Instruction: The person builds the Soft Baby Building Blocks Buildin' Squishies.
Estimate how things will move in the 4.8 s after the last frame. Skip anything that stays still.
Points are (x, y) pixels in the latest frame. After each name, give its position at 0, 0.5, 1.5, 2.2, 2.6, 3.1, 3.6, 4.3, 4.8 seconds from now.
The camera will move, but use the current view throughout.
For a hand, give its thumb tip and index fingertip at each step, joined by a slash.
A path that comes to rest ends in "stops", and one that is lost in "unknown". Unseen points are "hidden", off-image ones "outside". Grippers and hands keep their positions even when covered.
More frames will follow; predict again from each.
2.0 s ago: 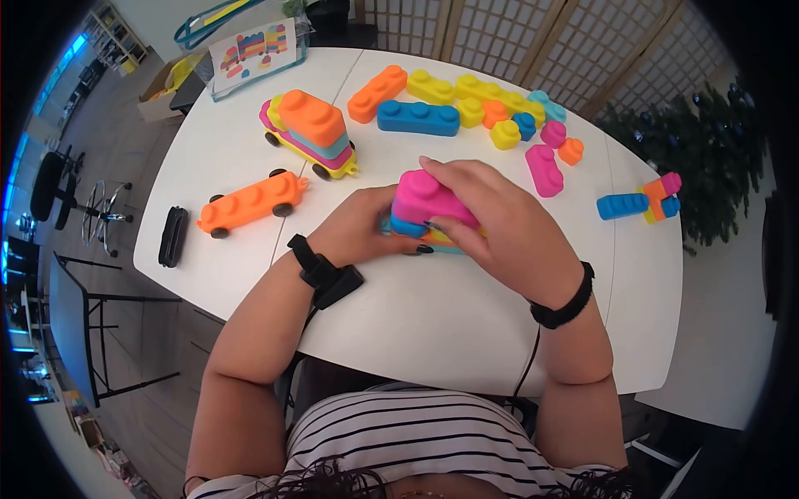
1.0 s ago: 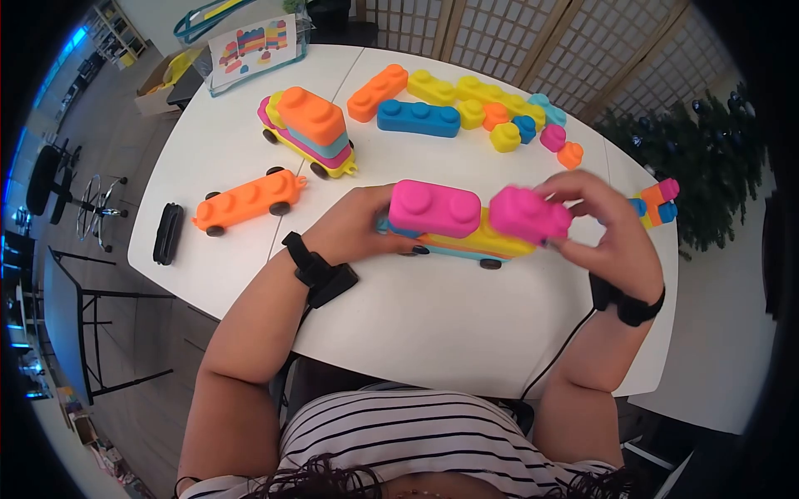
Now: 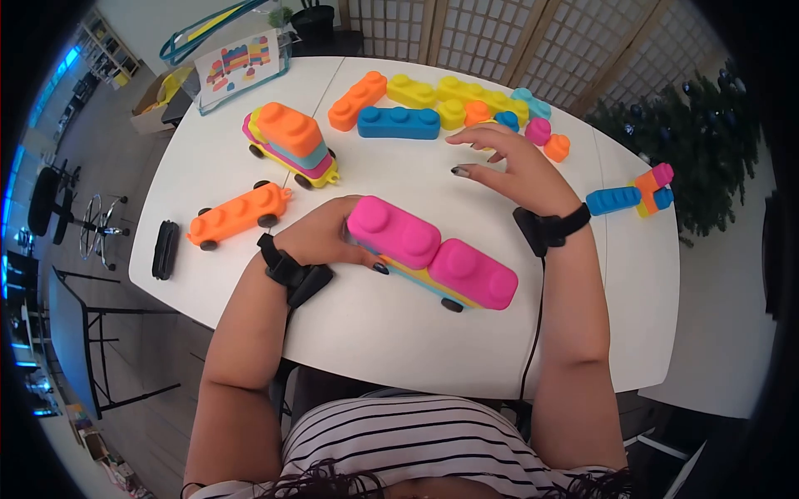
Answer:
teal wheeled block train car: (424, 277) (428, 262) (431, 247) (417, 244) (433, 244) (445, 237) (411, 236) stops
pink two-stud block: (393, 231) (399, 218) (378, 232) (376, 225) (388, 221) (396, 218) (372, 216) (388, 220) (388, 220)
pink two-stud block: (474, 274) (483, 253) (475, 242) (466, 239) (445, 241) (471, 232) (469, 225) hidden hidden
long blue four-stud block: (613, 200) (611, 200) (432, 209) (409, 197) (469, 208) (449, 193) (415, 189) (425, 196) (425, 196)
small orange single-stud block: (557, 147) (557, 147) (557, 147) (557, 147) (557, 147) (557, 148) (512, 137) (402, 152) (407, 156)
left hand: (376, 263)/(389, 214) (385, 260)/(394, 214) (388, 248)/(395, 198) (387, 245)/(393, 199) (379, 239)/(377, 182) (387, 236)/(386, 192) (373, 245)/(373, 192) (358, 190)/(365, 180) (238, 137)/(314, 155)
right hand: (469, 171)/(462, 141) (592, 189)/(605, 176) (523, 247)/(460, 200) (498, 235)/(446, 176) (472, 244)/(435, 178) (556, 156)/(556, 125) (505, 164)/(546, 86) (404, 173)/(408, 121) (406, 182)/(419, 130)

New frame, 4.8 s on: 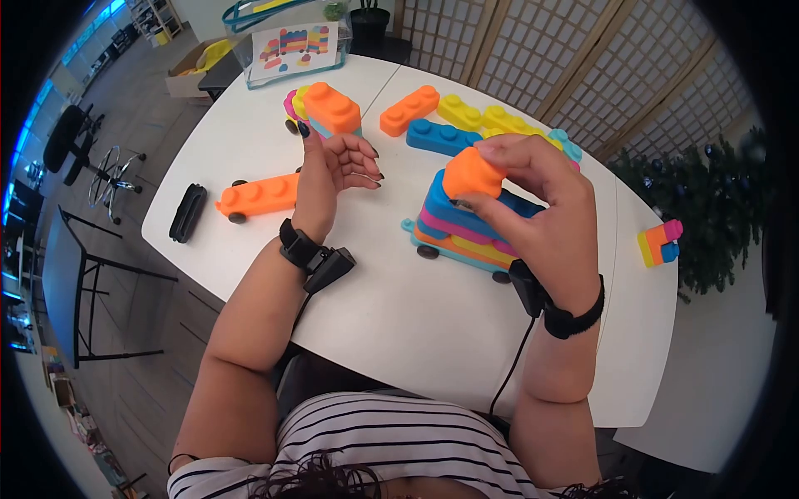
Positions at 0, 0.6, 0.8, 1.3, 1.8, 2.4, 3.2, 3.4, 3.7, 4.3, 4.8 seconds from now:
teal wheeled block train car: (464, 242) (464, 242) (464, 242) (457, 203) (440, 187) (434, 188) (439, 188) (437, 189) (441, 188) (481, 199) (501, 208)
pink two-stud block: (449, 227) (449, 227) (449, 227) (438, 177) (419, 158) (412, 161) (419, 162) (418, 163) (421, 159) (465, 177) (484, 188)
pink two-stud block: hidden hidden hidden (479, 203) (454, 183) (449, 184) (461, 185) (459, 185) (462, 182) (508, 200) (528, 210)
long blue four-stud block: (487, 212) (487, 212) (487, 212) (468, 167) (444, 150) (439, 151) (450, 153) (449, 153) (452, 150) (496, 163) (515, 175)
small orange single-stud block: (473, 175) (444, 169) (442, 173) (440, 120) (414, 101) (405, 103) (416, 106) (416, 106) (418, 102) (462, 123) (484, 136)
yellow wheeled block train engine: (327, 116) (327, 116) (327, 116) (331, 120) (332, 115) (335, 117) (340, 119) (339, 118) (336, 124) (364, 137) (379, 162)
left hand: (303, 118)/(369, 153) (306, 126)/(331, 141) (318, 122)/(315, 121) (345, 160)/(308, 121) (343, 160)/(310, 117) (349, 161)/(316, 125) (352, 164)/(318, 133) (352, 162)/(318, 134) (352, 163)/(318, 136) (376, 146)/(341, 97) (389, 164)/(359, 118)
right hand: (468, 197)/(488, 155) (437, 194)/(464, 143) (443, 205)/(462, 153) (485, 208)/(485, 138) (456, 179)/(458, 123) (452, 177)/(453, 123) (461, 187)/(461, 127) (461, 184)/(461, 125) (463, 180)/(465, 123) (510, 194)/(515, 147) (533, 206)/(535, 164)

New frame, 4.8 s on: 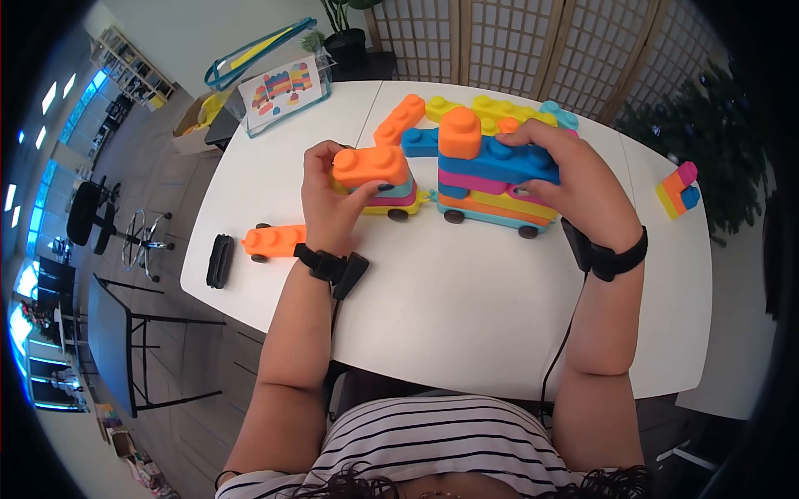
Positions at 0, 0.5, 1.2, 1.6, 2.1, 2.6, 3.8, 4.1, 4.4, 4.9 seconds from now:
teal wheeled block train car: (492, 197) (491, 199) (487, 194) (467, 182) (385, 173) (356, 176) stops
pink two-stud block: (471, 182) (469, 183) (464, 181) (443, 162) (359, 148) (324, 149) stops
pink two-stud block: (519, 192) (517, 192) (514, 188) (494, 178) (399, 174) (373, 175) stops
long blue four-stud block: (498, 161) (495, 161) (490, 157) (477, 146) (384, 142) (350, 139) stops
small orange single-stud block: (459, 132) (458, 133) (450, 133) (428, 111) (340, 97) (301, 103) stops
yellow wheeled block train engine: (375, 181) (374, 177) (376, 182) (366, 168) (309, 158) (270, 167) stops
orange wheeled base: (278, 241) (278, 241) (278, 241) (278, 241) (278, 241) (278, 241) (414, 266) (488, 242) (492, 232) (497, 238)
left hand: (383, 180)/(345, 146) (379, 176)/(349, 144) (388, 182)/(358, 146) (356, 168)/(321, 129) (325, 165)/(277, 137) (268, 171)/(230, 149) (238, 174)/(264, 150) (305, 166)/(343, 166) (437, 231)/(459, 207) (448, 260)/(475, 241)
right hand: (524, 187)/(513, 145) (521, 185)/(508, 141) (515, 178)/(498, 135) (518, 178)/(484, 118) (418, 186)/(410, 133) (368, 246)/(328, 216) (462, 289)/(449, 283) (538, 255)/(522, 256) (539, 246)/(525, 247) (535, 250)/(521, 252)

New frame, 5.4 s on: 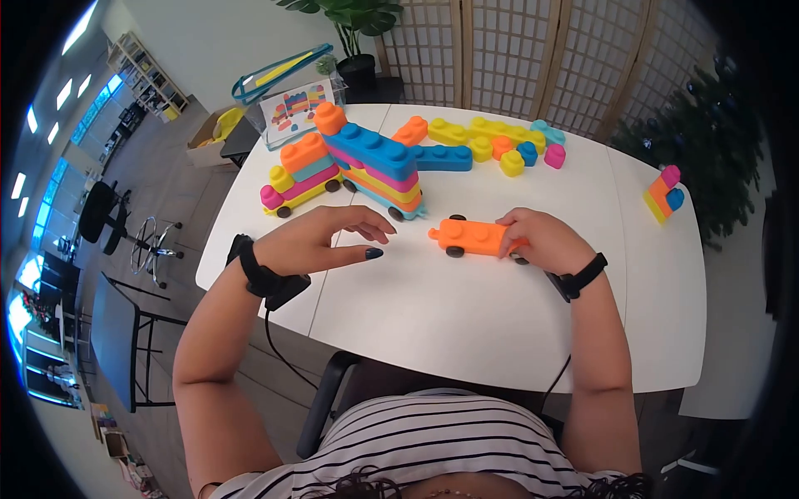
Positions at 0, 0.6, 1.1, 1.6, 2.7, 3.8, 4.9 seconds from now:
orange wheeled base: (478, 237) (475, 244) (475, 240) (475, 240) (468, 253) (480, 251) (463, 243)
blue three-stud block: (441, 158) (441, 158) (442, 158) (481, 194) (473, 233) (469, 234) (451, 223)
small yellow single-stud block: (512, 163) (512, 163) (512, 163) (512, 163) (512, 163) (518, 170) (505, 229)
left hand: (370, 257)/(390, 231) (363, 238)/(384, 211) (433, 228)/(455, 195) (421, 209)/(428, 173) (442, 254)/(458, 213) (423, 191)/(390, 154) (442, 235)/(451, 211)
right hand: (520, 250)/(507, 253) (514, 259)/(504, 261) (462, 172)/(449, 145) (507, 213)/(501, 183) (495, 251)/(491, 221) (522, 177)/(524, 156) (510, 235)/(514, 218)

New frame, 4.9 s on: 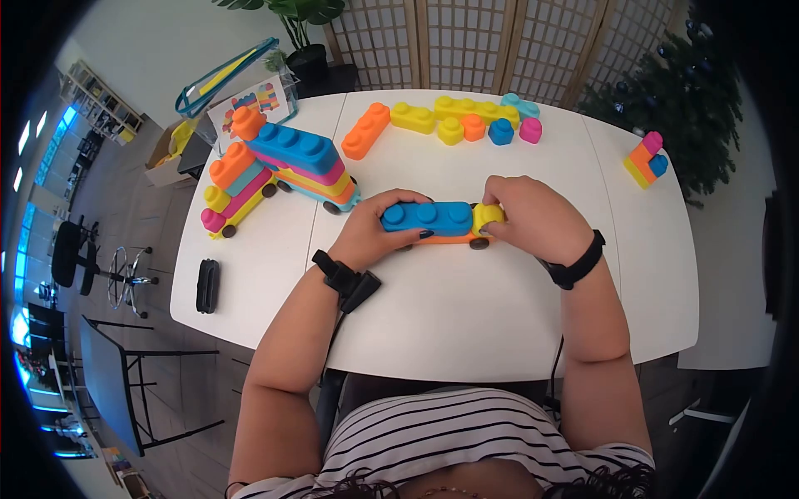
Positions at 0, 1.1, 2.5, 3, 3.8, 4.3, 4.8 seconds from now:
orange wheeled base: (443, 238) (443, 246) (448, 246) (446, 245) (447, 246) (444, 252) (436, 265)
blue three-stud block: (427, 218) (425, 224) (444, 238) (441, 239) (441, 241) (439, 246) (431, 258)
small yellow single-stud block: (487, 217) (485, 231) (490, 225) (492, 228) (480, 240) (484, 247) (479, 269)
orange three-stud block: (366, 131) (348, 150) (425, 214) (428, 214) (429, 217) (425, 221) (422, 232)
small orange single-stud block: (472, 127) (472, 127) (472, 128) (488, 186) (493, 218) (490, 229) (490, 251)
left hand: (419, 233)/(425, 205) (417, 244)/(419, 202) (422, 237)/(405, 206) (421, 242)/(422, 187) (418, 238)/(421, 202) (414, 240)/(416, 213) (408, 251)/(418, 218)
right hand: (495, 225)/(497, 206) (364, 145)/(344, 136) (483, 134)/(469, 111) (497, 194)/(496, 159) (501, 230)/(492, 204) (484, 197)/(471, 154) (424, 132)/(431, 113)

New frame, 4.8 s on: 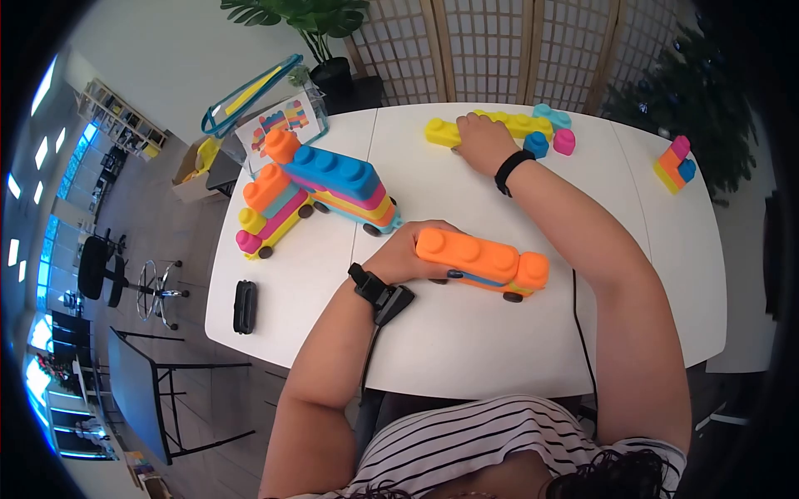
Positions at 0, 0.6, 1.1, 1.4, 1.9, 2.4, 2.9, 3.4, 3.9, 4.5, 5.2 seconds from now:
orange wheeled base: (479, 286) (484, 272) (480, 272) (483, 289) (486, 266) stops
blue three-stud block: (474, 278) (484, 266) (478, 266) (477, 282) (483, 261) stops
small yellow single-stud block: (521, 288) (525, 268) (522, 284) (519, 294) (523, 261) stops
orange three-stud block: (467, 254) (473, 250) (486, 249) (483, 268) (485, 250) (480, 254) stops
small orange single-stud block: (532, 269) (535, 247) (532, 244) (533, 276) (535, 243) (534, 235) (534, 236) (534, 248) stops
yellow two-stud block: (444, 132) (476, 223) (454, 235) (450, 246) (450, 233) (447, 230) stops
small yellow single-stud block: (489, 150) (489, 150) (489, 150) (489, 150) (516, 205) (504, 228) stops
small blue single-stud block: (536, 145) (536, 145) (536, 145) (536, 145) (536, 145) (536, 145) (534, 154) (542, 220) (539, 234) stops
long yellow four-stud block: (514, 124) (514, 124) (514, 124) (514, 124) (514, 124) (514, 124) (514, 124) (514, 124) (514, 124) (505, 134) (513, 140)
left hand: (452, 273)/(460, 238) (464, 259)/(465, 228) (460, 264)/(458, 226) (454, 278)/(458, 237) (457, 261)/(454, 225) (458, 257)/(453, 222) (458, 255)/(453, 222) (457, 255)/(452, 222) (454, 257)/(451, 223) (457, 257)/(453, 224) (458, 256)/(453, 197)
right hand: (459, 147)/(465, 127) (506, 239)/(505, 201) (503, 252)/(482, 209) (504, 160)/(489, 137) (529, 218)/(514, 178) (530, 170)/(517, 131) (542, 155)/(539, 134) (565, 216)/(551, 187) (543, 210)/(531, 172) (537, 147)/(529, 119) (569, 172)/(543, 131)

